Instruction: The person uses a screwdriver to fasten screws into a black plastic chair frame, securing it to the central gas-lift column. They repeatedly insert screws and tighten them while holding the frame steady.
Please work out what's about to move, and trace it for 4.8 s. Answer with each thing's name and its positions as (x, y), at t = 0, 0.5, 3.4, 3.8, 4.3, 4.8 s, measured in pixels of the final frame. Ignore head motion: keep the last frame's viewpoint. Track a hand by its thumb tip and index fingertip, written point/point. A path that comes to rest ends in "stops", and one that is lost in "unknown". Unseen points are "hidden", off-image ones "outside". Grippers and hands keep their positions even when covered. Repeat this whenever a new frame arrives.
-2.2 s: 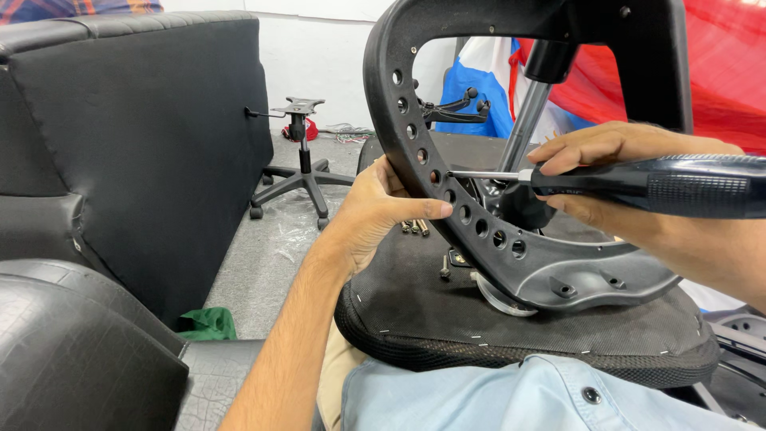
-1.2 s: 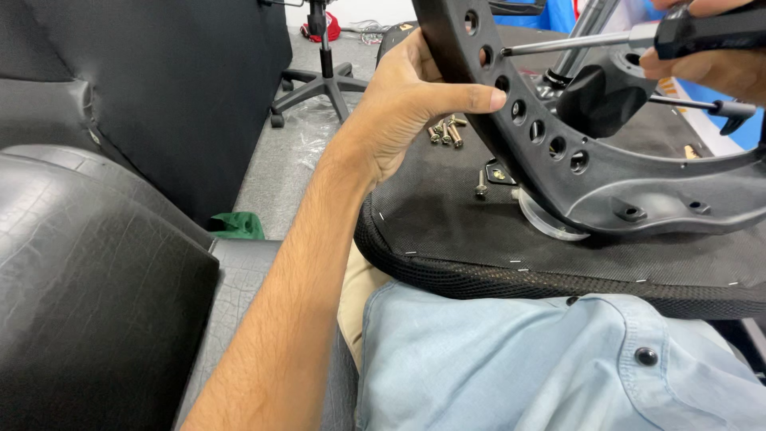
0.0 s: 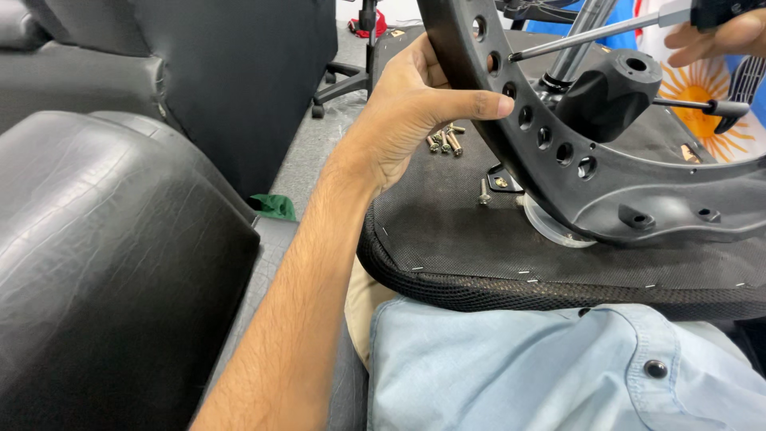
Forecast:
black-handled screwdriver: (700, 12) (594, 8) (511, 41) (499, 35) (498, 35) (518, 30)
black plastic chair frame with holes: (552, 156) (545, 152) (522, 171) (526, 164) stops
left hand: (500, 116)/(479, 64) (495, 110)/(473, 48) (463, 139)/(446, 122) (461, 133)/(447, 117) (463, 133)/(449, 115) (459, 136)/(446, 103)
right hand: (658, 79)/(669, 58) (637, 54)/(650, 42) (579, 62)/(579, 38) (570, 66)/(568, 43) (572, 67)/(568, 44) (578, 65)/(574, 42)

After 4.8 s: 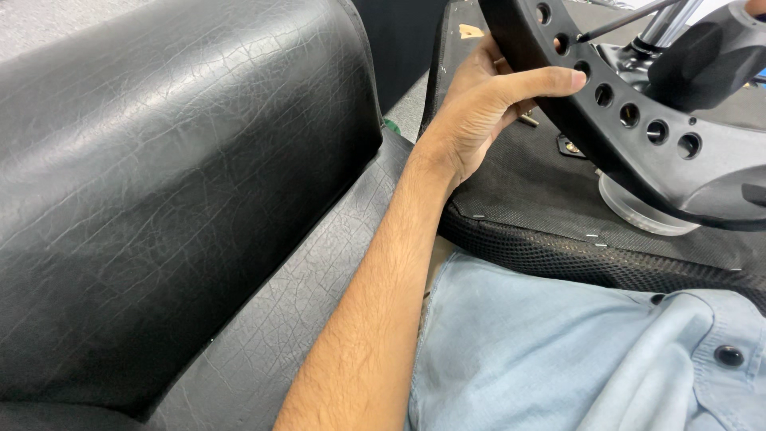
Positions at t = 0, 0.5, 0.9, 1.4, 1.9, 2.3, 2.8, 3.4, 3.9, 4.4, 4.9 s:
black-handled screwdriver: (640, 13) (639, 12) (662, 6) outside outside (738, 1) outside outside outside outside outside
black plastic chair frame with holes: (640, 134) (639, 134) (634, 133) (636, 130) (633, 132) (629, 131) (659, 134) (672, 148) (665, 165) stops
left hand: (569, 90)/(558, 58) (570, 91)/(557, 57) (566, 89)/(550, 52) (566, 88)/(546, 41) (567, 92)/(544, 41) (564, 93)/(538, 41) (591, 93)/(570, 55) (608, 103)/(597, 66) (603, 123)/(596, 86) stops
right hand: (705, 62)/(706, 35) (708, 67)/(708, 40) (705, 72)/(705, 45) (698, 76)/(697, 48) (697, 74)/(696, 45) (704, 69)/(705, 37) (750, 77)/(761, 42) outside outside outside outside

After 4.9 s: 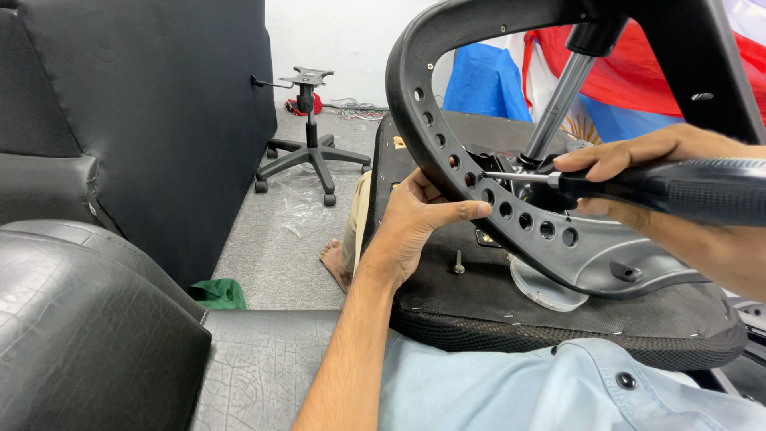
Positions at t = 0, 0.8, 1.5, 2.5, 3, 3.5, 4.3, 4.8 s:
black-handled screwdriver: (628, 187) (625, 203) (625, 183) (625, 184) (627, 191) (621, 189) (622, 171) (620, 196)
right hand: (594, 204)/(589, 190) (569, 212)/(581, 187) (593, 199)/(590, 173) (592, 200)/(591, 172) (583, 200)/(606, 168) (581, 200)/(583, 173) (575, 196)/(594, 166) (573, 210)/(562, 180)

